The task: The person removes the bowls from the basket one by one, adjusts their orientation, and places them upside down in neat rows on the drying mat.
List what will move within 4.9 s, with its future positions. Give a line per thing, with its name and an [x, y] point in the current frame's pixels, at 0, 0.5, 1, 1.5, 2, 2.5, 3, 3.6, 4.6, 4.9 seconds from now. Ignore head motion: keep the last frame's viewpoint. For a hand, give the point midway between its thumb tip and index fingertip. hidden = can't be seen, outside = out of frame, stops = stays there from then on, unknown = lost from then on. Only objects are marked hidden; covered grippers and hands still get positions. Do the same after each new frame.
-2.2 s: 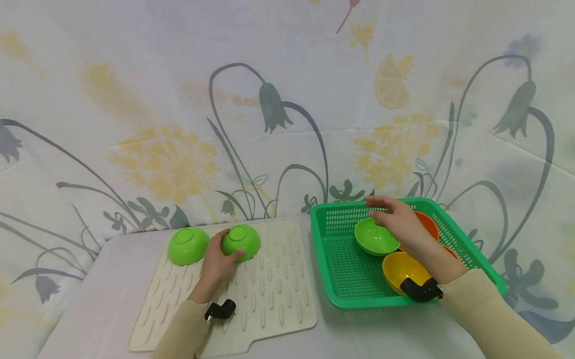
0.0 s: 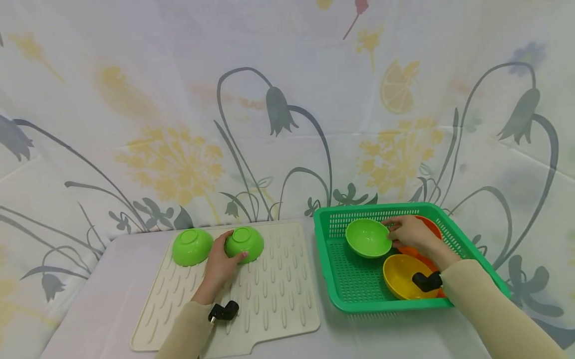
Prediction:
green plastic bowl: [368, 238] [367, 233] [357, 236] [341, 247] [325, 257] [308, 269] [299, 272] [294, 272] [291, 269] [288, 268]
left hand: [242, 241] [243, 240] [240, 239] [236, 239] [252, 240] [289, 269] [287, 272] [283, 270] [278, 269] [275, 269]
right hand: [385, 229] [384, 224] [375, 227] [359, 233] [343, 241] [327, 251] [320, 256] [316, 256] [315, 258] [312, 259]

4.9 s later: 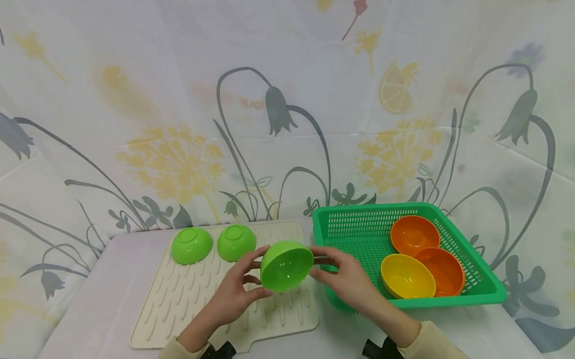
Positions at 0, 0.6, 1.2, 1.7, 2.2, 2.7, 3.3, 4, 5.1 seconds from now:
green plastic bowl: [287, 266] [287, 265] [286, 265] [281, 268] [269, 260] [273, 251] [278, 242] stops
left hand: [274, 268] [277, 274] [271, 269] [274, 275] [268, 266] [274, 255] [279, 245] [276, 239] [275, 239]
right hand: [311, 258] [308, 257] [303, 261] [295, 265] [286, 258] [291, 252] [292, 243] [292, 242] [279, 241]

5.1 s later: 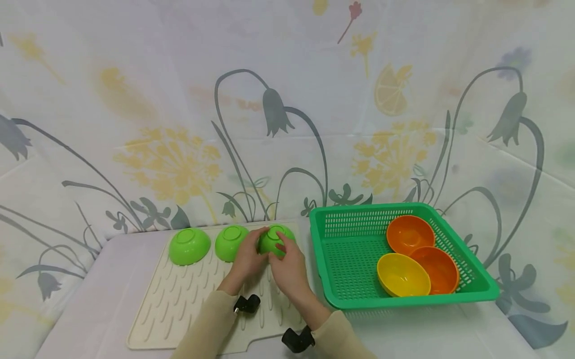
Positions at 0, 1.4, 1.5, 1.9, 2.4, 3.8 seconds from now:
yellow plastic bowl: [403, 275] [403, 275] [403, 275] [403, 275] [402, 275] [365, 245]
right hand: [277, 240] [348, 209] [353, 212] [374, 239] [386, 258] [372, 227]

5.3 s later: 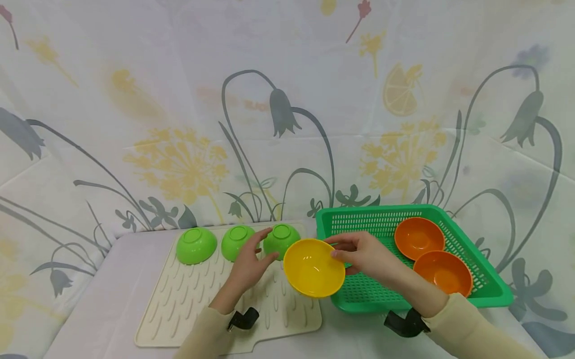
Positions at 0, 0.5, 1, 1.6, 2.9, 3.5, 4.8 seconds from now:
yellow plastic bowl: [314, 268] [305, 277] [297, 282] [289, 288] [283, 282] [279, 286] [253, 290]
left hand: [278, 240] [274, 258] [277, 270] [269, 273] [271, 288] [266, 282] [250, 287]
right hand: [329, 248] [322, 255] [314, 260] [308, 267] [301, 269] [295, 275] [270, 282]

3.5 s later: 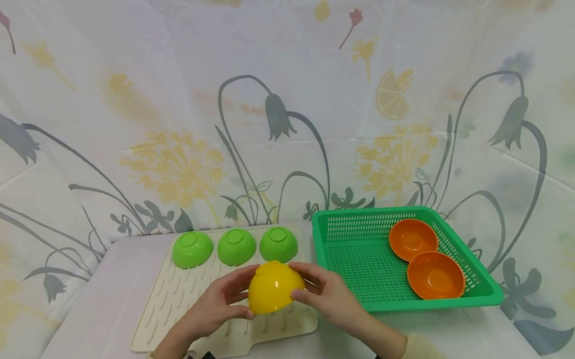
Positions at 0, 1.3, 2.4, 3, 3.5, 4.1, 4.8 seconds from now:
yellow plastic bowl: [275, 287] [249, 292] [206, 286] [184, 287] stops
left hand: [262, 284] [247, 289] [206, 283] [183, 286] [180, 286] unknown
right hand: [291, 277] [266, 284] [228, 284] [204, 293] [203, 298] [223, 283] [341, 229]

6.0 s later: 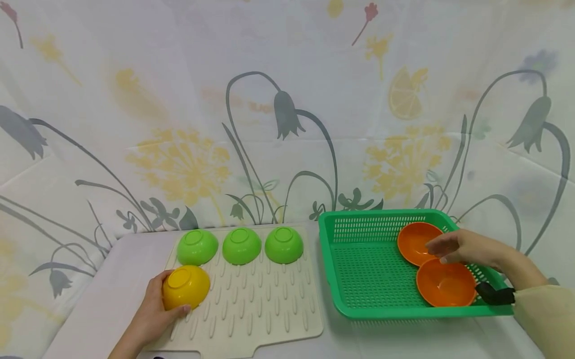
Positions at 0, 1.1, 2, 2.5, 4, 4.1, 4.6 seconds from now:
orange plastic bowl: [446, 282] [435, 274] [414, 254] [392, 260] [298, 286] [293, 286] [288, 288]
left hand: [185, 287] [185, 288] [182, 285] [190, 272] [274, 279] stops
right hand: [434, 254] [440, 254] [423, 236] [405, 238] [318, 267] [314, 268] [308, 268]

